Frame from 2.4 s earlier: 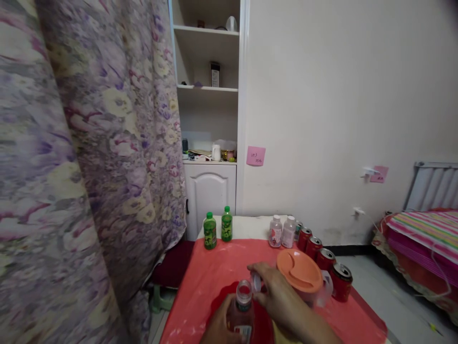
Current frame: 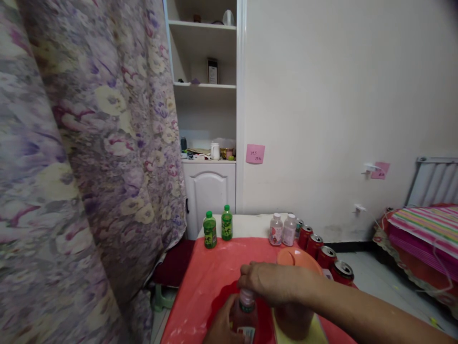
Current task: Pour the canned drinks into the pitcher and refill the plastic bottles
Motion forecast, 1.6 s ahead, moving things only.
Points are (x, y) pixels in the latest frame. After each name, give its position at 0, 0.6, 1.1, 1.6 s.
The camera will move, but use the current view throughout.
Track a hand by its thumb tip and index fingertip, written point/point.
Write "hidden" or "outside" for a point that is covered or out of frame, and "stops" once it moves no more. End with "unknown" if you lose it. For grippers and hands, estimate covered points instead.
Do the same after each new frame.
right hand: (257, 293)/(246, 295) (247, 309)/(241, 285) (252, 306)/(245, 292) (247, 310)/(244, 290)

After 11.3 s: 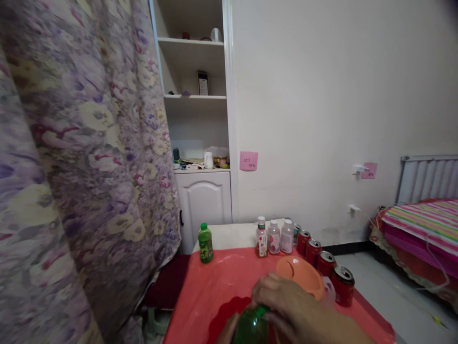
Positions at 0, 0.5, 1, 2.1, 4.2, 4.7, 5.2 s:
green bottle cap: (262, 309) (264, 301) (347, 277) outside hidden hidden hidden
pitcher with orange lid: (298, 293) (298, 293) (298, 293) (298, 293) (298, 283) (297, 282) hidden
right hand: (266, 318)/(255, 321) (267, 318)/(258, 307) (347, 280)/(341, 270) outside (321, 278)/(324, 299) (324, 265)/(334, 288) unknown

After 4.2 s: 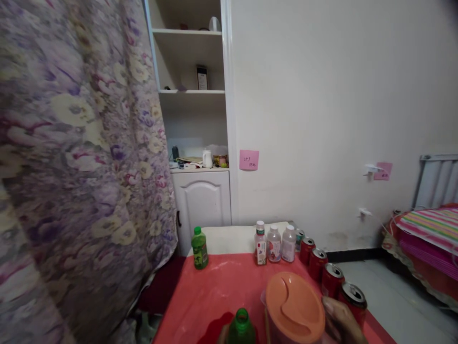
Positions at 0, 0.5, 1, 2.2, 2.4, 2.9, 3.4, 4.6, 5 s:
pitcher with orange lid: (295, 318) (292, 332) hidden outside outside outside outside outside outside
right hand: (326, 303)/(330, 328) (329, 293)/(343, 321) unknown

